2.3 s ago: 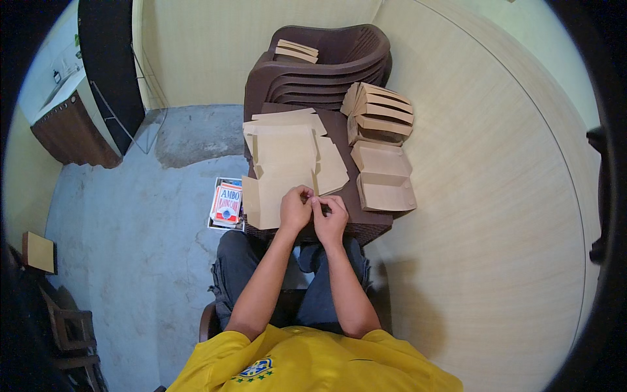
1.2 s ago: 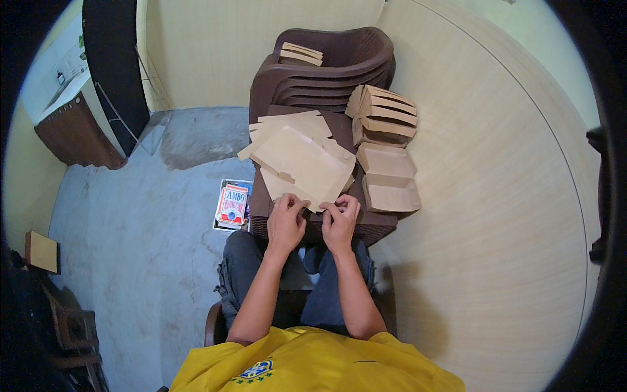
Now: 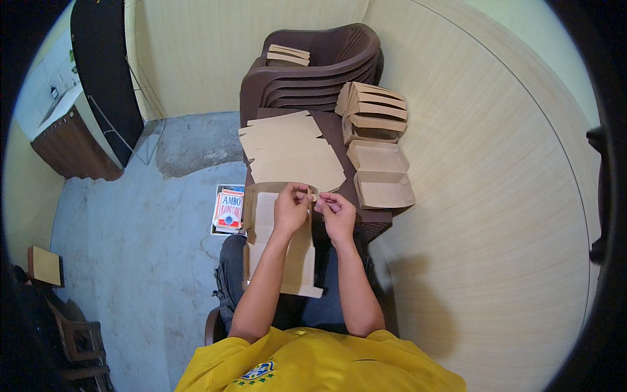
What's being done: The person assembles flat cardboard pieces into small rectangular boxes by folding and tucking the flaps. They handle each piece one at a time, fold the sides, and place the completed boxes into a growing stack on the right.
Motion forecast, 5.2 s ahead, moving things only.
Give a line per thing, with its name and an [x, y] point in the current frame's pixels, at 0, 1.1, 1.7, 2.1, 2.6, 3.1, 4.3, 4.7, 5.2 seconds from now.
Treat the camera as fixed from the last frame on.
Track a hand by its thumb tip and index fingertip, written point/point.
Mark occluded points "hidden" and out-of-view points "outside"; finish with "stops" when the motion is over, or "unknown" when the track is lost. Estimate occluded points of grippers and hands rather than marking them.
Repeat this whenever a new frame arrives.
brown cardboard clamshell box: [279, 238] [298, 246] [296, 241] [295, 243] [296, 244] [296, 241] [282, 199] stops
left hand: [309, 197]/[307, 191] [300, 184]/[300, 187] [314, 198]/[315, 196] [312, 197]/[314, 197] [314, 200]/[313, 194] [311, 198]/[309, 190] [315, 209]/[311, 205] [311, 201]/[312, 200] [310, 200]/[311, 199]
right hand: [318, 199]/[318, 194] [320, 205]/[321, 199] [324, 197]/[331, 193] [320, 198]/[328, 194] [321, 197]/[326, 197] [314, 203]/[315, 195] [323, 201]/[330, 190] [319, 204]/[329, 185] [319, 204]/[330, 183]

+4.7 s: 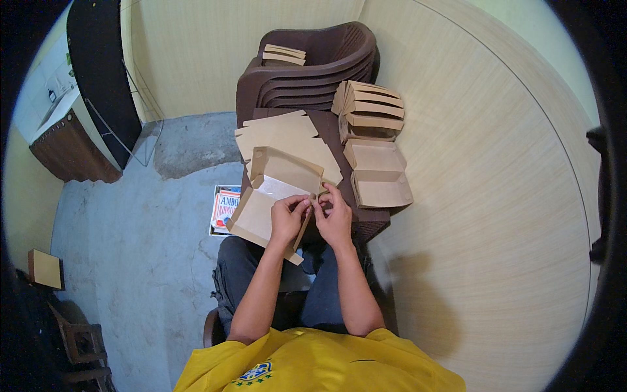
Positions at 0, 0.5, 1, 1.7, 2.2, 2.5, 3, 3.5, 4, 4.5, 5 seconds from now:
brown cardboard clamshell box: [277, 200] [277, 201] [276, 200] [278, 203] [292, 206] [294, 203] [315, 204] [322, 205] stops
left hand: [308, 201]/[309, 199] [307, 200]/[308, 199] [306, 200]/[309, 199] [311, 200]/[311, 192] [294, 198]/[289, 193] [264, 202]/[258, 194] [278, 201]/[275, 197] [285, 199]/[284, 199] [284, 201]/[283, 187] [291, 203]/[284, 190] [291, 203]/[285, 192]
right hand: [316, 203]/[325, 184] [316, 203]/[327, 182] [315, 204]/[326, 182] [314, 203]/[325, 183] [324, 195]/[332, 187] [321, 188]/[328, 182] [279, 205]/[281, 195] [290, 209]/[289, 195] [294, 198]/[294, 192] [297, 201]/[296, 195] [295, 205]/[296, 197]

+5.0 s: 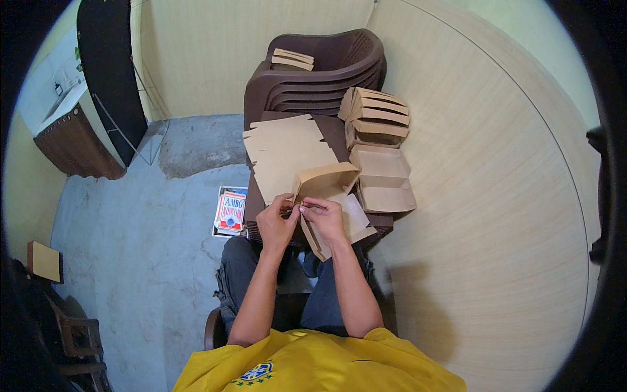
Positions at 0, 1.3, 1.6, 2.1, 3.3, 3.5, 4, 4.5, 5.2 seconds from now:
brown cardboard clamshell box: [329, 206] [323, 224] [322, 222] [320, 224] [290, 190] [300, 199] [285, 193] [292, 188] [293, 186]
left hand: [297, 206]/[291, 195] [292, 207]/[290, 185] [296, 206]/[289, 178] [293, 205]/[291, 196] [258, 188]/[252, 173] [274, 198]/[261, 177] [308, 190]/[304, 195] [304, 192]/[305, 190] [304, 187]/[299, 180]
right hand: [300, 208]/[302, 201] [296, 209]/[298, 202] [300, 204]/[304, 200] [301, 204]/[310, 204] [319, 217]/[328, 199] [326, 191]/[337, 183] [321, 202]/[324, 176] [328, 204]/[331, 198] [323, 205]/[327, 200]

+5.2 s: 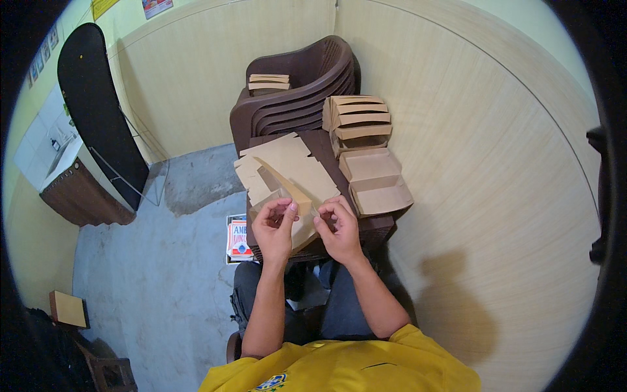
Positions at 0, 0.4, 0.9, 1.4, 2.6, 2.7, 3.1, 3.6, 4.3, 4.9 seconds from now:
brown cardboard clamshell box: [283, 206] [281, 209] [278, 216] [275, 232] [276, 227] [277, 228] [279, 213] [305, 207] [281, 215] [279, 212]
left hand: [293, 205]/[288, 199] [302, 214]/[293, 209] [303, 216]/[293, 211] [306, 217]/[290, 208] [313, 221]/[310, 218] [316, 223]/[313, 219] [320, 234]/[322, 230] [311, 251]/[316, 248] [327, 219]/[320, 209] [319, 227]/[317, 220]
right hand: [315, 219]/[319, 213] [313, 218]/[316, 214] [315, 213]/[317, 211] [314, 216]/[315, 213] [319, 213]/[322, 210] [319, 212]/[323, 209] [322, 209]/[326, 199] [351, 199]/[359, 178] [327, 217]/[326, 213] [328, 217]/[329, 213]

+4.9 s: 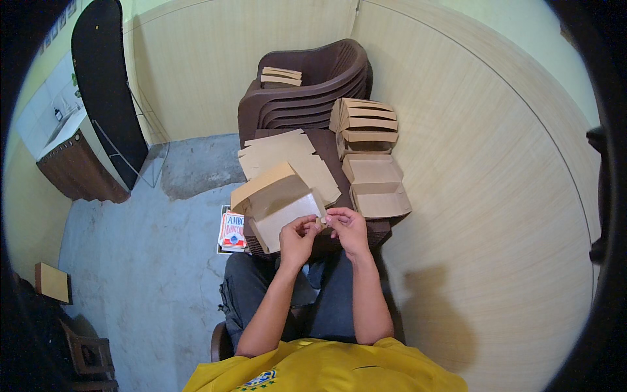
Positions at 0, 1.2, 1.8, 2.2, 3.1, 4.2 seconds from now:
brown cardboard clamshell box: [278, 206] [266, 210] [268, 216] [265, 212] [258, 213] [257, 210]
left hand: [317, 225]/[315, 218] [314, 224]/[314, 217] [310, 225]/[308, 218] [308, 226]/[306, 215] [305, 219]/[302, 211] [298, 213]/[296, 209]
right hand: [327, 216]/[328, 212] [318, 222]/[320, 211] [317, 222]/[318, 212] [313, 221]/[315, 212] [311, 216]/[311, 212] [307, 217]/[306, 211]

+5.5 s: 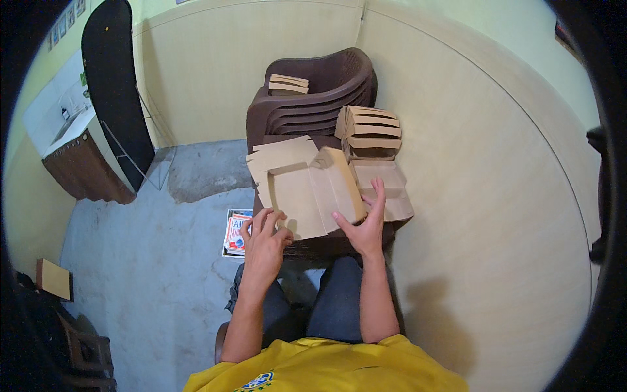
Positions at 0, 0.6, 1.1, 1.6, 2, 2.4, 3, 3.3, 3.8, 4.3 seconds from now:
brown cardboard clamshell box: [315, 196] [318, 220] [321, 237] [321, 229] [330, 240] [373, 195] [375, 191] [378, 189] stops
left hand: [287, 241]/[288, 235] [286, 206]/[287, 198] [290, 209]/[295, 202] [307, 217]/[300, 222] [318, 233]/[319, 217] [349, 191]/[350, 173] [372, 215]/[350, 185] [372, 206]/[362, 185] [378, 224]/[364, 193] [378, 225]/[352, 186]
right hand: [341, 212]/[374, 182] [352, 248]/[367, 216] [347, 250]/[330, 242] [323, 248]/[340, 220] [346, 229]/[342, 223] [395, 201]/[396, 184] [390, 196]/[387, 181] [380, 198]/[378, 179] [382, 201]/[380, 178] [378, 218]/[373, 215]

